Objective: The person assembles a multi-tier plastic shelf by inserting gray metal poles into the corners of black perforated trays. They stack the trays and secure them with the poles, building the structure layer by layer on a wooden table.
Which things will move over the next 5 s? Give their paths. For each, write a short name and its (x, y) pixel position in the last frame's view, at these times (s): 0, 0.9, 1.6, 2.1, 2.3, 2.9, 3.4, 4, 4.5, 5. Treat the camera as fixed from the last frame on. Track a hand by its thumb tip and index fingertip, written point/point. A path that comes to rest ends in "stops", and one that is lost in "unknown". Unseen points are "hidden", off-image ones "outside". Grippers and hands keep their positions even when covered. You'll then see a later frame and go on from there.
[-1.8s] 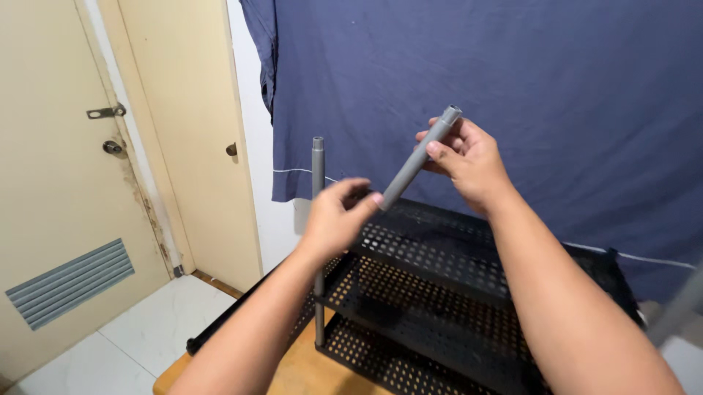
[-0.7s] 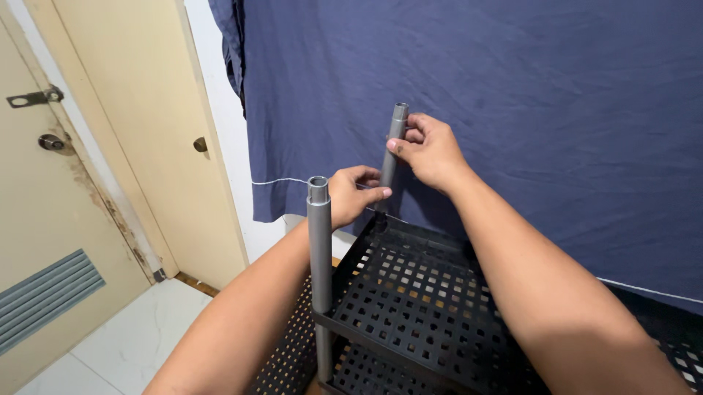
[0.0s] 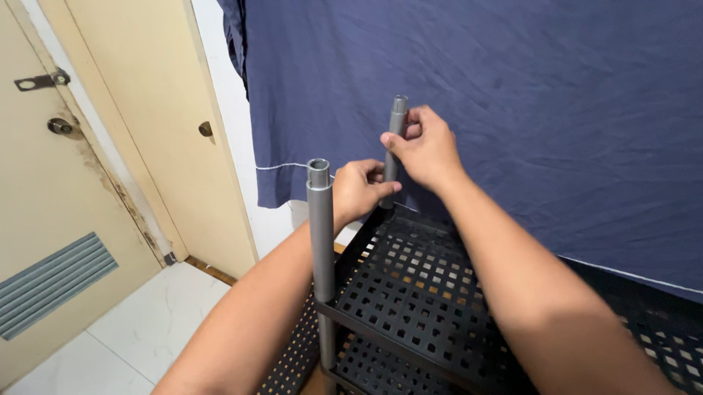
left hand: (400, 187)/(386, 171) (396, 174)/(391, 161) (396, 174)/(391, 158) (404, 172)/(390, 156) (405, 177)/(389, 168) (396, 168)/(397, 153) (404, 171)/(390, 159) (406, 172)/(390, 157) (394, 174)/(395, 165) (405, 181)/(393, 178)
right hand: (387, 137)/(405, 121) (383, 98)/(388, 105) (394, 66)/(389, 105) (380, 82)/(383, 98) (372, 77)/(386, 108) (399, 63)/(394, 101) (389, 69)/(390, 98) (380, 80)/(385, 98) (397, 76)/(398, 108) (374, 106)/(389, 119)

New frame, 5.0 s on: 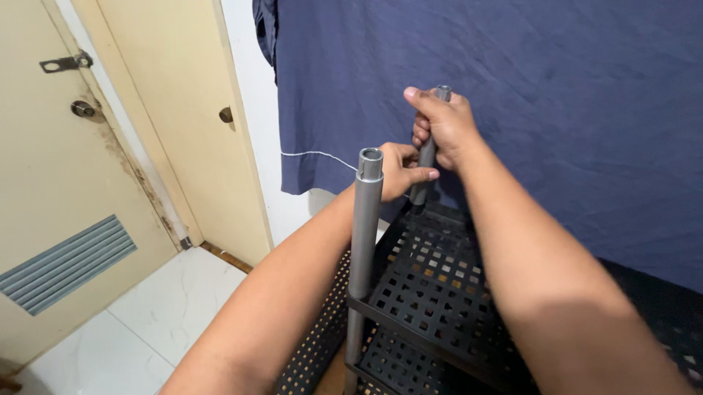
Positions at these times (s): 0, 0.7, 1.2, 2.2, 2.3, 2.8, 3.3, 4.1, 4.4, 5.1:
left hand: (437, 174)/(424, 170) (434, 179)/(423, 162) (428, 181)/(437, 174) (300, 226)/(314, 221) (316, 267)/(325, 253) outside outside unknown
right hand: (409, 90)/(425, 105) (416, 102)/(424, 107) (429, 88)/(432, 117) (485, 187)/(492, 162) (528, 242)/(527, 202) outside outside unknown

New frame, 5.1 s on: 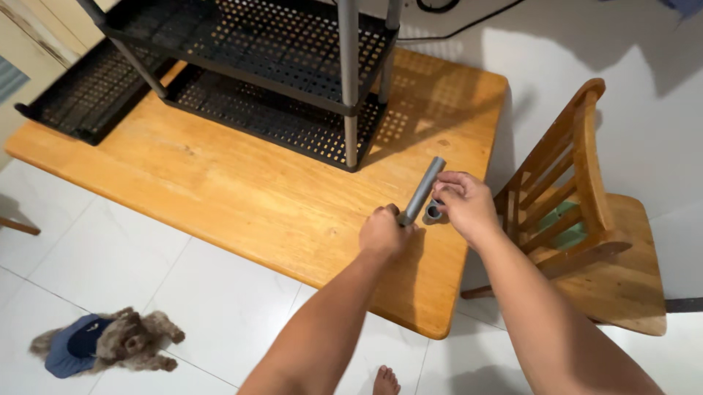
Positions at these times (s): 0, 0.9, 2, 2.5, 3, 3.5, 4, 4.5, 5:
gray pole: (423, 192) (386, 125) outside outside outside outside outside outside outside
left hand: (416, 227)/(400, 218) (331, 144)/(326, 128) outside outside outside outside outside outside outside
right hand: (440, 187)/(439, 179) (440, 139)/(452, 80) outside outside outside outside outside outside outside

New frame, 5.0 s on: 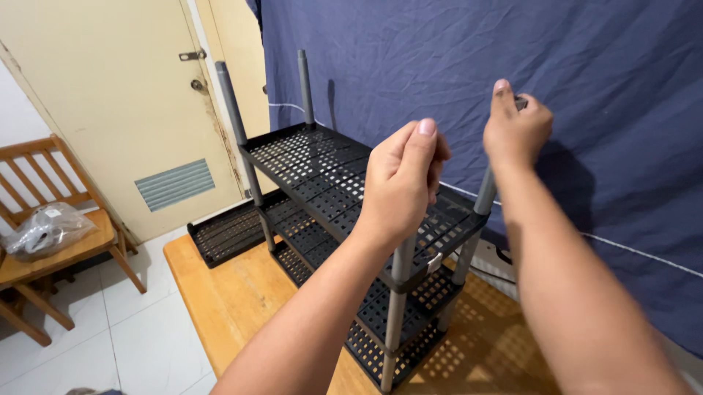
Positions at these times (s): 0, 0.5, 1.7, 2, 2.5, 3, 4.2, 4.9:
right hand: (501, 78)/(505, 110) (488, 79)/(505, 111) (521, 76)/(514, 107) (491, 92)/(497, 105) (504, 95)/(506, 122) (500, 112)/(498, 117) (494, 100)/(500, 126) (490, 100)/(506, 124)

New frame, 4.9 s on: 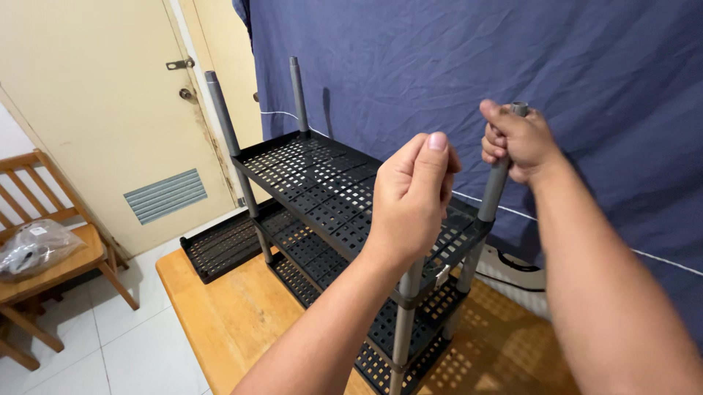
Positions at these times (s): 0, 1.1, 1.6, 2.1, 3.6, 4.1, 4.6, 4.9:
gray pole: (502, 162) (500, 161) (496, 163) (499, 157) (501, 160) (503, 163) (508, 162) (524, 166)
black multi-tier shelf rack: (356, 270) (356, 270) (356, 270) (356, 270) (356, 270) (356, 270) (353, 285) (360, 287)
left hand: (435, 137)/(455, 173) (430, 138)/(450, 172) (427, 138)/(445, 172) (426, 136)/(446, 170) (434, 136)/(453, 170) (444, 131)/(466, 162) (339, 238)/(330, 240) (353, 240)/(356, 240)
right hand: (487, 102)/(504, 126) (489, 104)/(490, 122) (485, 138)/(476, 134) (489, 124)/(496, 139) (479, 126)/(476, 133) (478, 143)/(493, 137) (461, 247)/(457, 251) (476, 251)/(475, 258)

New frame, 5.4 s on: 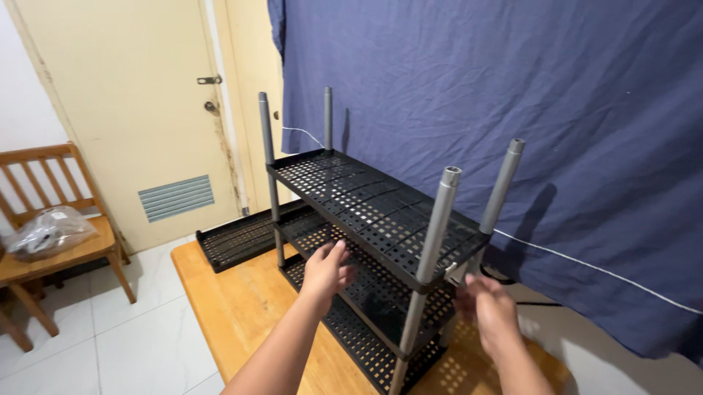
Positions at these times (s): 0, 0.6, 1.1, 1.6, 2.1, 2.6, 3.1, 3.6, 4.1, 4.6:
black perforated tray: (248, 236) (248, 236) (248, 236) (248, 236) (248, 236) (248, 236) (248, 236) (248, 236) (250, 205) (239, 208)
left hand: (340, 243)/(338, 245) (234, 258)/(244, 258) (178, 241)/(193, 240) (117, 240)/(137, 238) (55, 253)/(77, 250) (106, 233)/(122, 233) (155, 197)/(164, 200) (217, 235)/(212, 238) (232, 257)/(228, 255) (194, 246)/(178, 250)
right hand: (471, 280)/(467, 282) (400, 283)/(391, 283) (345, 251)/(352, 240) (277, 234)/(286, 224) (221, 231)/(227, 223) (231, 220)/(236, 215) (238, 189)/(239, 188) (257, 209)/(258, 211) (273, 239)/(274, 244) (274, 243)/(274, 246)

